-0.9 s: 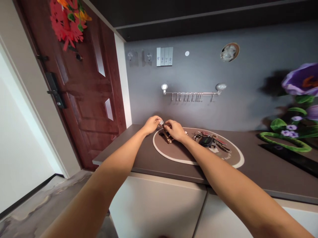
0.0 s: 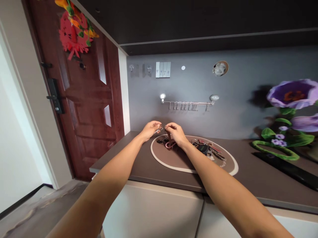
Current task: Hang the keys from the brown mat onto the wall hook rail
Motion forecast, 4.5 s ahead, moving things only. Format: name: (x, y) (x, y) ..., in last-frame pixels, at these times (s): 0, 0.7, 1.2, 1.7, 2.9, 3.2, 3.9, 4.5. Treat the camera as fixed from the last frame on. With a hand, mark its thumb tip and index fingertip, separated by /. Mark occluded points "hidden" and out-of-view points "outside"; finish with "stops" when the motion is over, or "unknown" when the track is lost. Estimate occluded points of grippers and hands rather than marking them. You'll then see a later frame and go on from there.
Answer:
keys with tan leather fob: (165, 132) (169, 129) (170, 116) (169, 115) (169, 120) stops
left hand: (161, 125)/(161, 124) (161, 127)/(161, 130) (160, 128)/(160, 131) (160, 128)/(160, 131) (160, 132)/(163, 133) (161, 136)/(163, 137) (160, 140)/(162, 141) (162, 135)/(163, 135)
right hand: (166, 127)/(166, 128) (170, 122)/(170, 123) (172, 110)/(173, 110) (171, 108)/(172, 108) (173, 117)/(173, 114) (171, 128)/(170, 126) (167, 136)/(164, 136) (166, 137)/(164, 137)

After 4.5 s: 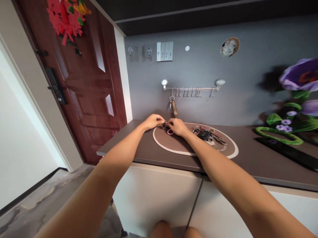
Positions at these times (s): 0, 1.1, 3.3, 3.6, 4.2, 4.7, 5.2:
black-headed keys: (164, 125) (166, 121) (177, 103) stops
left hand: (165, 122)/(165, 123) (167, 117)/(167, 117) (165, 121)/(164, 125) (164, 121)/(164, 125) (165, 124)/(168, 125) (167, 127)/(170, 127) (166, 124)/(167, 125)
right hand: (168, 124)/(167, 125) (168, 117)/(167, 119) (179, 99)/(176, 99) (179, 104)/(177, 102) (175, 118)/(173, 117) (172, 125)/(171, 123) (173, 126)/(170, 124)

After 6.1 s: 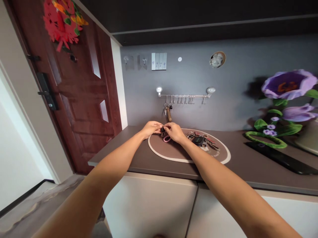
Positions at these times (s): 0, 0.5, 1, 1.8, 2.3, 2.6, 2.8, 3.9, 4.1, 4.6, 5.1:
black-headed keys: (162, 130) (164, 129) (168, 125) (178, 110) (175, 107) stops
left hand: (163, 125)/(163, 126) (165, 125)/(165, 124) (163, 126)/(164, 128) (162, 125)/(164, 127) (162, 125)/(164, 127) (162, 125)/(164, 127) (162, 125)/(163, 128) (161, 128)/(163, 127) (162, 131)/(164, 130) (162, 133)/(164, 133) (160, 132)/(161, 134)
right hand: (165, 127)/(163, 128) (167, 125)/(165, 127) (171, 121)/(170, 123) (180, 105)/(178, 107) (178, 102)/(176, 103) unknown

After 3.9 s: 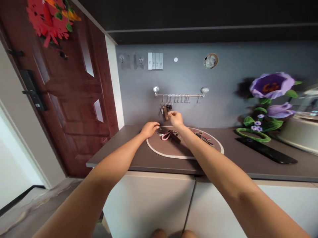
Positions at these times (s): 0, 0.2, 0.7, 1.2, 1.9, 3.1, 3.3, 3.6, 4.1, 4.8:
small silver keys: (160, 131) (160, 131) (160, 131) (161, 130) (160, 127) (160, 123) (160, 123) (162, 123) (166, 119) (175, 109)
left hand: (158, 126)/(160, 125) (159, 129)/(161, 128) (160, 132)/(161, 132) (158, 131)/(159, 133) (158, 126)/(160, 129) (160, 122)/(161, 124) (159, 123)/(159, 126) (161, 124)/(161, 126) (161, 124)/(162, 126) (162, 124)/(163, 127)
right hand: (169, 113)/(167, 114) (167, 123)/(165, 122) (166, 126)/(164, 127) (166, 127)/(163, 127) (164, 128)/(162, 127) (164, 124)/(162, 124) (164, 122)/(163, 123) (165, 120)/(164, 122) (169, 117)/(167, 119) (178, 104)/(176, 106)

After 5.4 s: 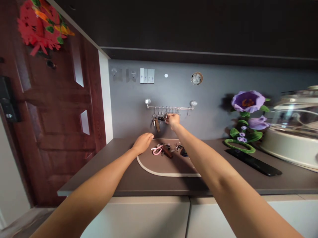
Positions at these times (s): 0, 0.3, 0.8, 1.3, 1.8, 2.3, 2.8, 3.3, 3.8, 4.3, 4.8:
silver keys on ring: (160, 145) (160, 145) (160, 145) (160, 145) (160, 145) (160, 145) (157, 146) (154, 141) (157, 140) (158, 140) (161, 138)
left hand: (153, 137)/(154, 139) (152, 136)/(153, 139) (151, 135)/(152, 138) (154, 135)/(155, 135) (155, 139)/(156, 138) (154, 149)/(153, 149) (150, 142)/(151, 144) (148, 135)/(149, 136) (147, 132)/(149, 133) (150, 132)/(152, 133) (150, 131)/(151, 132)
right hand: (168, 116)/(168, 115) (168, 117)/(167, 117) (168, 119)/(167, 119) (168, 122)/(168, 121) (167, 129)/(165, 128) (166, 135)/(163, 134) (165, 136)/(162, 136) (163, 136)/(161, 136) (161, 136)/(159, 135) (158, 138)/(158, 137) (162, 133)/(161, 135)

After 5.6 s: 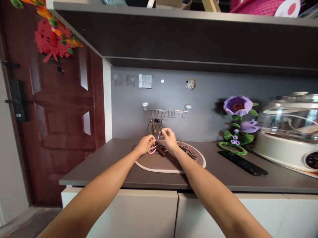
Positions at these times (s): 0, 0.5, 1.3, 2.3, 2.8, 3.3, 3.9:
silver keys on ring: (160, 135) (165, 126) (164, 122) stops
right hand: (162, 130)/(162, 131) (167, 120)/(167, 122) (166, 116)/(166, 117) (167, 118)/(166, 119) (167, 119)/(167, 120) stops

